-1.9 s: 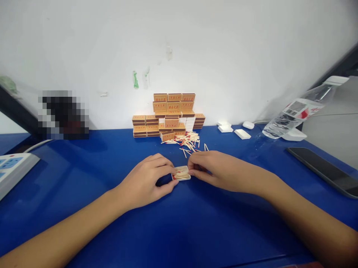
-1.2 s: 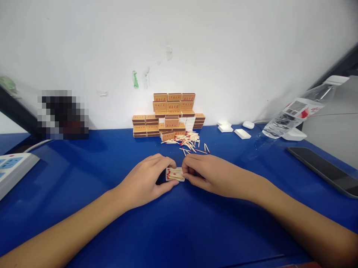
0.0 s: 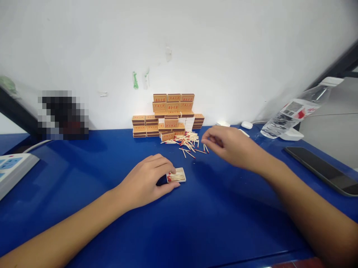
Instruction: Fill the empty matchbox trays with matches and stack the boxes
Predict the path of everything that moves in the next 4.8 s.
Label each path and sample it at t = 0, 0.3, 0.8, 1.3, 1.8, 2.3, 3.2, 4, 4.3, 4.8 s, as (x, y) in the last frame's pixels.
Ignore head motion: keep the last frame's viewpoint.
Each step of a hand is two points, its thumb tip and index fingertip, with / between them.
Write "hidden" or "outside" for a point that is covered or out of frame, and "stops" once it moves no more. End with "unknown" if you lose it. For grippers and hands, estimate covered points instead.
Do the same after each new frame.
red-tipped wooden match: (184, 153) (184, 153) (184, 153) (184, 153) (184, 153) (184, 153) (184, 153) (184, 153) (184, 153) (176, 154)
left hand: (179, 183)/(176, 176) (179, 183)/(176, 177) (178, 183)/(179, 167) (177, 181)/(180, 156) (178, 182)/(180, 157) (176, 181)/(178, 156) (177, 182)/(179, 158) (176, 181)/(179, 157) (175, 179)/(178, 156) (173, 176)/(176, 153)
right hand: (204, 143)/(204, 147) (212, 146)/(203, 145) (210, 147)/(212, 152) (179, 169)/(179, 173) (201, 149)/(204, 152) (179, 171)/(181, 173) (193, 156)/(193, 161) (191, 162)/(197, 166) (185, 154)/(189, 159) (180, 154)/(183, 158)

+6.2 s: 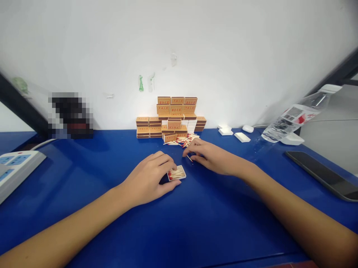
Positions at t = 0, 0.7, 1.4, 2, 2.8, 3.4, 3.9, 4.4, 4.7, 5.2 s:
red-tipped wooden match: (189, 158) (182, 174) (182, 174) (182, 174) hidden hidden hidden hidden hidden hidden
red-tipped wooden match: hidden hidden hidden (205, 173) (214, 194) (214, 194) (214, 194) hidden hidden hidden
left hand: (179, 181)/(176, 174) (178, 180)/(175, 167) (178, 179)/(176, 168) (178, 180)/(177, 164) (179, 180)/(175, 172) (179, 180)/(170, 176) (179, 180)/(175, 172) (178, 182)/(177, 165) (178, 179)/(179, 163) (177, 179)/(179, 163)
right hand: (191, 156)/(185, 158) (185, 159)/(185, 163) (189, 149)/(195, 151) (200, 152)/(205, 156) (189, 174)/(193, 175) (185, 168)/(185, 170) (192, 176)/(196, 176) (190, 179)/(192, 181) (192, 154)/(187, 156) (193, 156)/(193, 159)

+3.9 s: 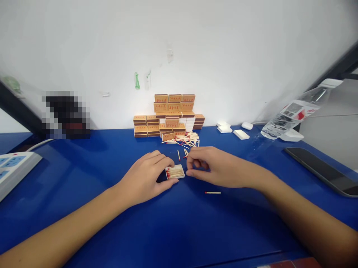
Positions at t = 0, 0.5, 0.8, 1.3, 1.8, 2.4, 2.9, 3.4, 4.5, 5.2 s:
small bunch of red-tipped matches: (186, 153) (186, 153) (186, 153) (189, 157) (190, 159) (176, 167) hidden hidden hidden hidden
left hand: (177, 179)/(173, 171) (176, 181)/(175, 164) (176, 178)/(177, 162) (175, 179)/(177, 162) (175, 178)/(178, 160) (175, 178)/(179, 155) stops
right hand: (190, 175)/(194, 174) (188, 178)/(190, 180) (190, 153)/(185, 155) (192, 154)/(191, 157) (194, 156)/(197, 161) (183, 165)/(183, 169) (184, 169)/(186, 171) (184, 167)/(186, 171) (186, 163)/(186, 166) (180, 162)/(182, 166)

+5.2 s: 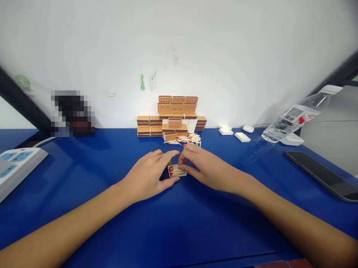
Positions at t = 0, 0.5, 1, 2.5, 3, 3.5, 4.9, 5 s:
right hand: (182, 162)/(184, 166) (176, 145)/(173, 142) (177, 151)/(181, 152) (177, 165)/(184, 171) (175, 163)/(180, 163) (177, 155)/(179, 159) (183, 166)/(186, 168) (184, 164)/(187, 168)

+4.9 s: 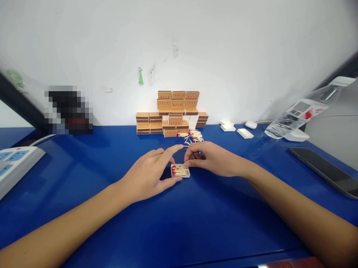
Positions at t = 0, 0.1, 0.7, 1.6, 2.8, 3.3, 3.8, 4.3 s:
red-tipped wooden match: hidden hidden hidden hidden hidden hidden (192, 161) (189, 152)
left hand: (178, 177)/(185, 147) (178, 177)/(184, 146) (178, 175)/(183, 146) (179, 176)/(180, 157) (179, 175)/(179, 173) (179, 174)/(179, 169) (176, 171)/(179, 166) (178, 171)/(182, 153)
right hand: (184, 163)/(187, 166) (185, 162)/(188, 165) (181, 163)/(182, 166) (184, 167)/(185, 169) (184, 160)/(183, 162) (187, 158)/(185, 161) (196, 163)/(202, 162) (193, 155)/(197, 159)

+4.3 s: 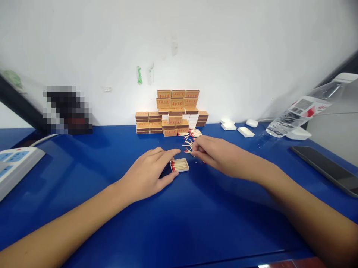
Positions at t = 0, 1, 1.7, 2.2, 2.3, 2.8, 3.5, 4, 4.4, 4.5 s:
left hand: (177, 171)/(182, 152) (179, 175)/(180, 168) (178, 171)/(178, 167) (178, 171)/(180, 169) (178, 171)/(181, 167) (178, 170)/(180, 166) (178, 171)/(183, 158) (177, 169)/(182, 156) (178, 172)/(178, 166) (178, 171)/(178, 166)
right hand: (193, 154)/(197, 158) (191, 153)/(196, 155) (203, 144)/(204, 149) (202, 158)/(205, 161) (202, 157)/(204, 160) (194, 151)/(194, 153) (206, 150)/(208, 153) (189, 153)/(187, 157) (196, 143)/(187, 147) (195, 144)/(187, 148)

